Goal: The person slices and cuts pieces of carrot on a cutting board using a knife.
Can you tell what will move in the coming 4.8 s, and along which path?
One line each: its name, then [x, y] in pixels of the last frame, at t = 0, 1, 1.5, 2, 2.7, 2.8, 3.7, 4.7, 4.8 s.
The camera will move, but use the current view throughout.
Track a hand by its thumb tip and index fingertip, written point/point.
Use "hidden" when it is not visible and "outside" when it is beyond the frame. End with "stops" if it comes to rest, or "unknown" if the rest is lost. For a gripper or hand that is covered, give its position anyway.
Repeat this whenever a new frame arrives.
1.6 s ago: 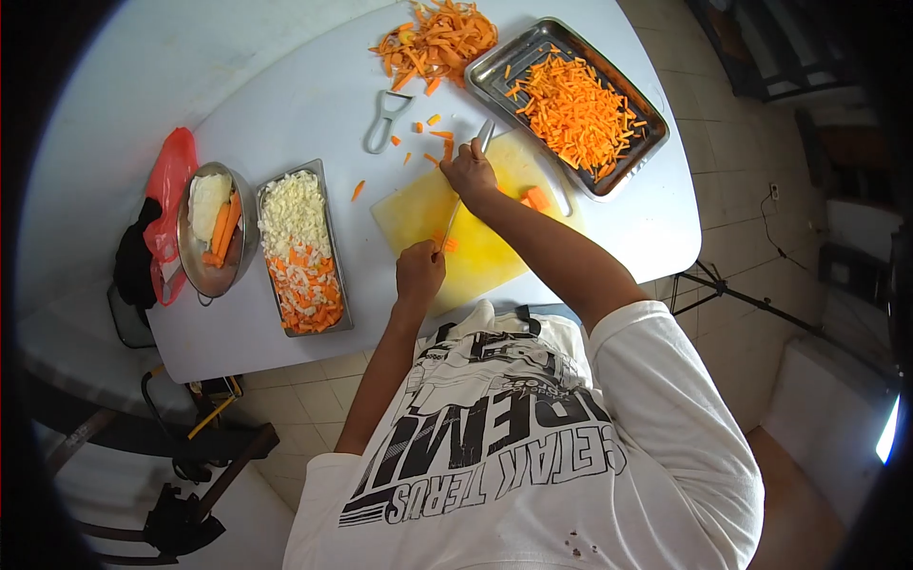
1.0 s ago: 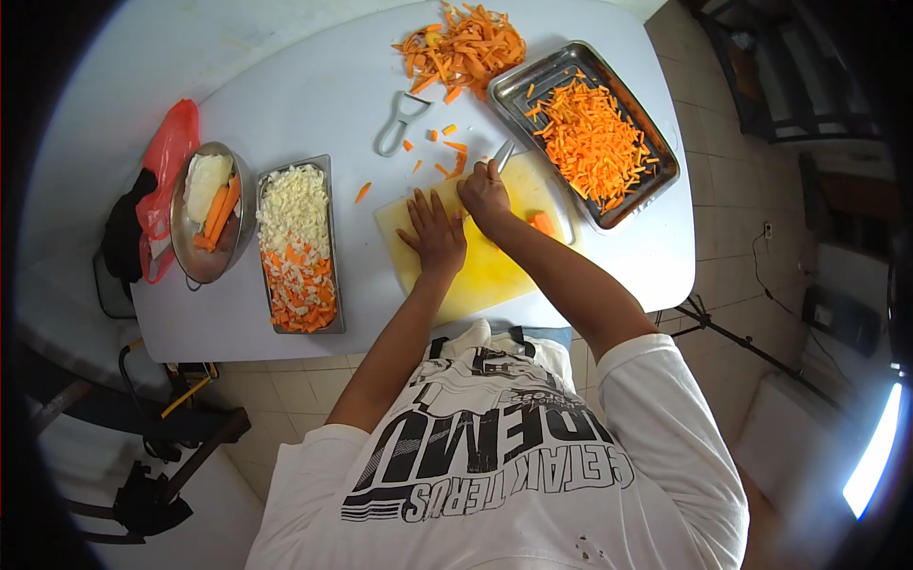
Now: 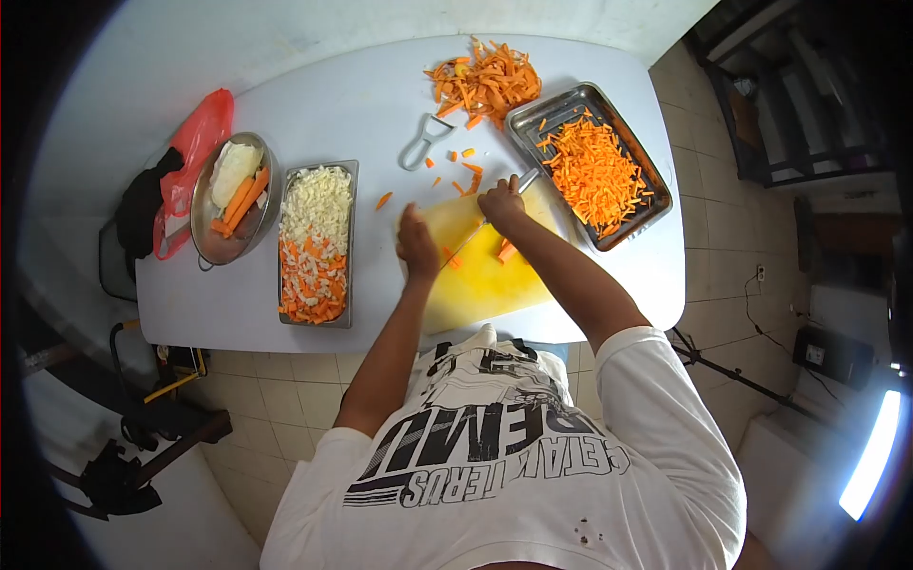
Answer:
kitchen knife: [478, 228] [529, 286] [509, 293] [499, 296] [492, 290] [487, 281] [618, 283] [658, 256] [661, 257]
thin carrot slice: hidden [511, 224] [511, 224] [511, 224] [511, 224] [511, 224] [511, 224] [526, 221] [582, 191]
left hand: [420, 220]/[412, 203] [455, 266]/[453, 255] [462, 271]/[456, 260] [461, 272]/[457, 265] [460, 269]/[457, 265] [460, 271]/[457, 267] [511, 229]/[507, 225] [533, 229]/[531, 225] [590, 202]/[588, 195]
right hand: [492, 212]/[490, 206] [543, 337]/[553, 326] [530, 339]/[539, 327] [527, 346]/[520, 309] [519, 345]/[508, 304] [517, 332]/[504, 294] [613, 330]/[632, 299] [660, 300]/[671, 267] [663, 297]/[674, 265]

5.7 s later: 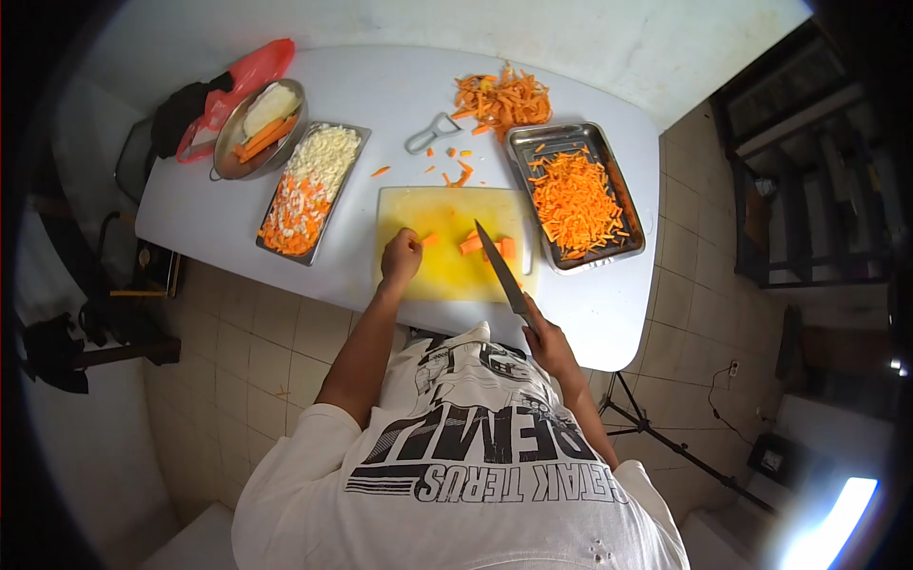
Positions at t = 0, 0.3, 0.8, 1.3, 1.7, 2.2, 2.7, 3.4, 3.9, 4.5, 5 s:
kitchen knife: [506, 279] [475, 283] [477, 302] [459, 307] [440, 287] [432, 285] [428, 253] [430, 271] [430, 271] [434, 274] [443, 272]
flat carrot slab: [429, 239] [438, 259] [429, 256] [428, 246] [427, 245] [427, 246] stops
left hand: [421, 242]/[416, 239] [433, 263]/[426, 265] [418, 256]/[426, 244] [424, 266]/[421, 260] [418, 260]/[420, 249] [419, 256]/[422, 249] [417, 256]/[419, 253] [418, 256]/[420, 249] [417, 255]/[419, 249] [443, 212]/[423, 188] [399, 238]/[414, 218]
right hand: [526, 331]/[529, 293] [495, 325]/[494, 286] [479, 349]/[493, 316] [467, 357]/[479, 319] [449, 336]/[450, 299] [444, 344]/[439, 300] [439, 311]/[436, 270] [441, 329]/[440, 284] [441, 333]/[438, 287] [441, 332]/[438, 290] [479, 320]/[458, 281]

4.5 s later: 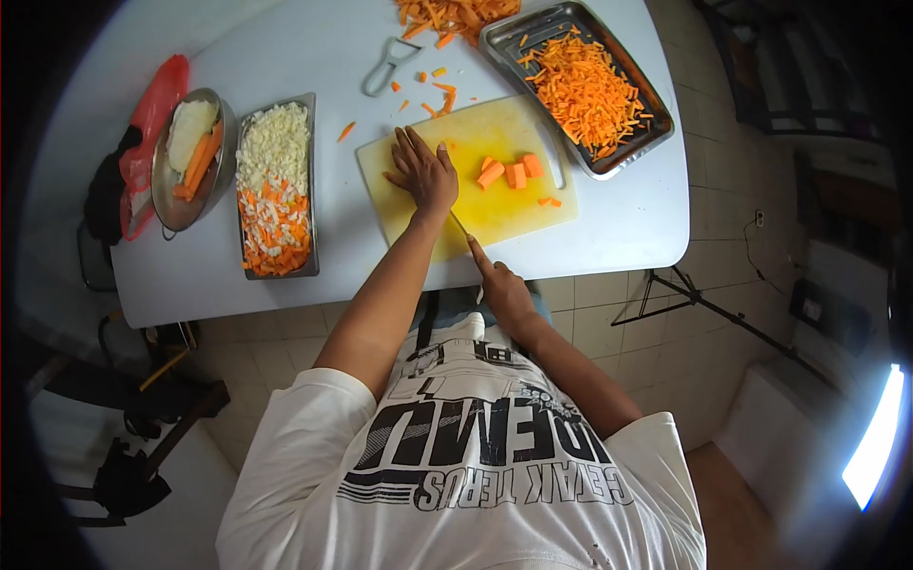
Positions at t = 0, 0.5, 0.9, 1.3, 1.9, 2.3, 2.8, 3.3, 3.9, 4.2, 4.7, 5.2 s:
kitchen knife: [459, 225] [473, 222] [465, 208] [485, 201] [504, 209] [520, 210] [529, 174] [484, 133] [626, 188] [650, 201] [633, 195] [611, 228]
flat carrot slab: [439, 203] [441, 206] [433, 194] [439, 194] [448, 194] [425, 185] [425, 185] [425, 185] [528, 113] hidden hidden hidden
carrot chunk: [532, 165] [532, 165] [532, 165] [532, 165] [532, 165] [532, 165] [532, 165] [532, 165] [532, 165] [532, 165] [455, 152] [450, 161]
left hand: [441, 149]/[406, 131] [404, 202]/[413, 173] [434, 198]/[431, 193] [419, 200]/[418, 197] [425, 201]/[439, 176] [411, 211]/[416, 208] [397, 192]/[393, 169] [393, 194]/[375, 191] [526, 122]/[522, 118] [530, 144]/[524, 114] [475, 166]/[463, 140] [485, 185]/[474, 170]
right hand: [491, 286]/[472, 242] [531, 261]/[496, 230] [524, 249]/[496, 215] [536, 243]/[511, 207] [565, 229]/[534, 212] [578, 230]/[556, 212] [577, 199]/[564, 173] [529, 140]/[513, 122] [649, 236]/[650, 217] [671, 244]/[672, 225] [660, 248]/[659, 226] [636, 274]/[636, 254]

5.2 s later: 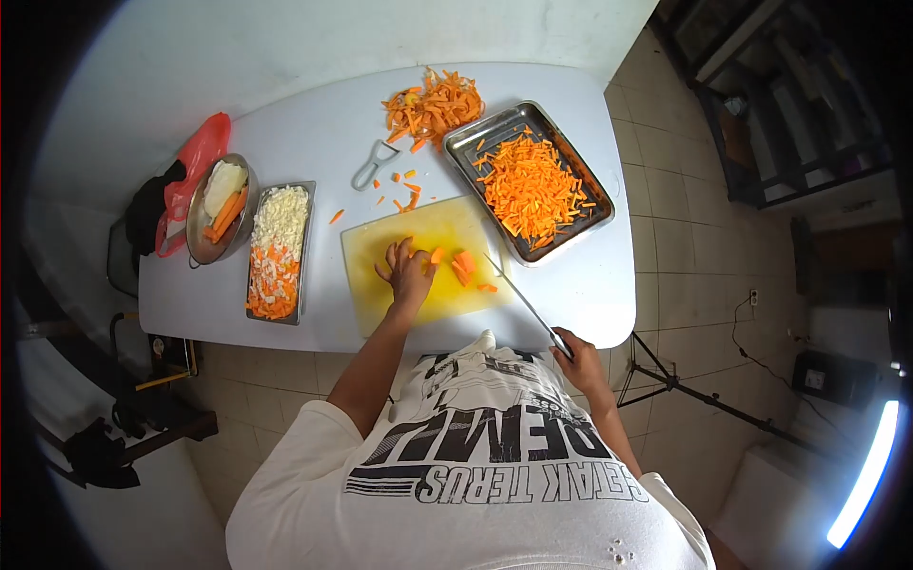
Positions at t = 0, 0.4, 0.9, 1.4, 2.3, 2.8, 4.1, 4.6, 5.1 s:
kitchen knife: [531, 308] [502, 314] [438, 313] [427, 320] [418, 312] [415, 314] [415, 308] [419, 310] [425, 310]
thick carrot slice: [435, 256] [391, 258] [393, 281] [406, 282] [406, 281] [403, 280] stops
left hand: [434, 271]/[426, 258] [388, 273]/[383, 271] [389, 290]/[378, 272] [387, 290]/[379, 276] [406, 275]/[407, 282] [396, 274]/[399, 284] [391, 268]/[395, 278] [403, 269]/[402, 280] [378, 268]/[377, 267]
right hand: [553, 349]/[556, 331] [524, 360]/[528, 342] [467, 365]/[459, 332] [452, 364]/[442, 331] [443, 365]/[430, 329] [443, 360]/[431, 326] [440, 357]/[432, 323] [440, 353]/[430, 320] [452, 352]/[443, 319]

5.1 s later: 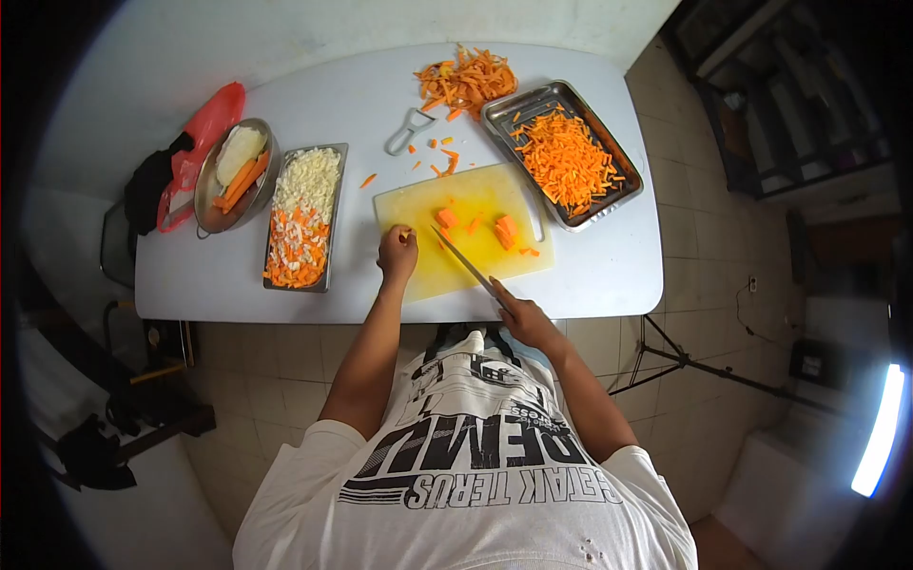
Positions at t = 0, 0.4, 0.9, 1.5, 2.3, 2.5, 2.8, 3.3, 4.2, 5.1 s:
kitchen knife: [474, 271] [469, 237] [467, 205] [577, 263] [613, 237] [618, 207] [625, 195] [621, 199] [609, 126] [616, 197]
thick carrot slice: [443, 237] [443, 238] [443, 238] [467, 226] [499, 212] [533, 172] hidden hidden hidden hidden
left hand: [417, 230]/[415, 231] [423, 253]/[422, 251] [406, 248]/[390, 242] [440, 242]/[441, 226] [497, 214]/[496, 210] [533, 177]/[531, 170] [561, 139]/[557, 137] [563, 132]/[559, 137] [583, 156]/[581, 153] [443, 246]/[439, 243]
right hand: [502, 313]/[493, 279] [509, 238]/[508, 227] [497, 188]/[493, 183] [594, 300]/[600, 300] [613, 277]/[615, 284] [619, 248]/[620, 254] [623, 236]/[622, 241] [623, 235]/[620, 242] [591, 161]/[599, 156] [601, 230]/[600, 231]

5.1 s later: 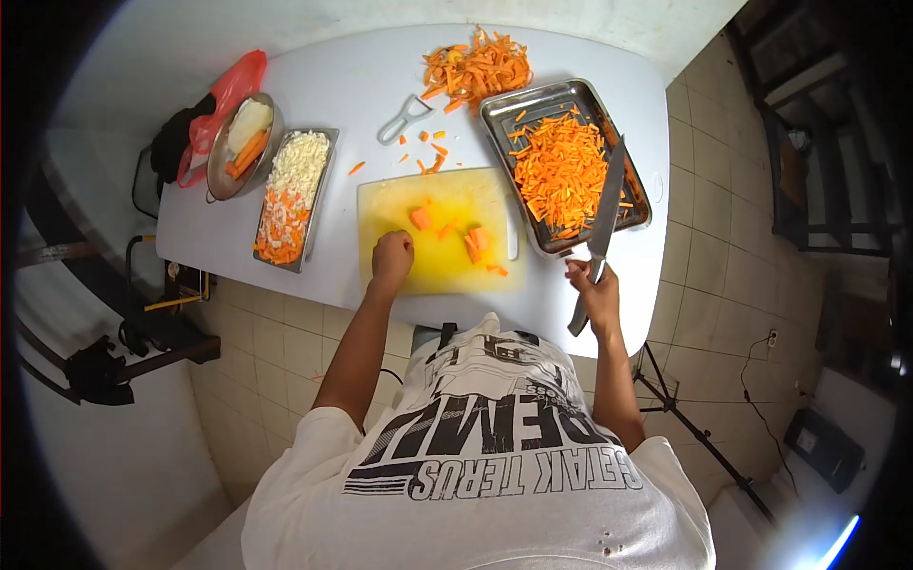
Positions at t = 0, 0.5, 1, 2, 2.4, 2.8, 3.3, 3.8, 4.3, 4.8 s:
kitchen knife: [602, 232] [590, 262] [495, 272] [525, 300] [537, 290] [541, 281] [501, 282] [443, 281] [583, 266] [563, 247]
yellow cutting board: [439, 232] [439, 232] [439, 232] [439, 232] [439, 232] [439, 232] [439, 232] [439, 232] [443, 233] [417, 233]
carrot chunk: [421, 218] [415, 225] [408, 233] hidden hidden hidden [404, 240] [399, 229] [372, 220] [372, 220]
carrot chunk: [472, 248] [472, 248] [472, 248] [472, 248] [472, 248] [470, 250] [387, 237] [334, 230] stops
left hand: [412, 248]/[408, 244] [488, 180]/[493, 172] [412, 242]/[403, 220] [435, 243]/[436, 236] [445, 231]/[443, 228] [468, 239]/[481, 226] [398, 246]/[388, 239] [380, 252]/[371, 231] [415, 271]/[402, 230] [397, 291]/[398, 244]
right hand: [573, 267]/[574, 268] [552, 279]/[557, 290] [469, 303]/[478, 309] [510, 332]/[519, 343] [521, 324]/[529, 336] [526, 321]/[534, 334] [493, 324]/[504, 332] [450, 316]/[464, 322] [547, 268]/[560, 279] [529, 259]/[535, 267]

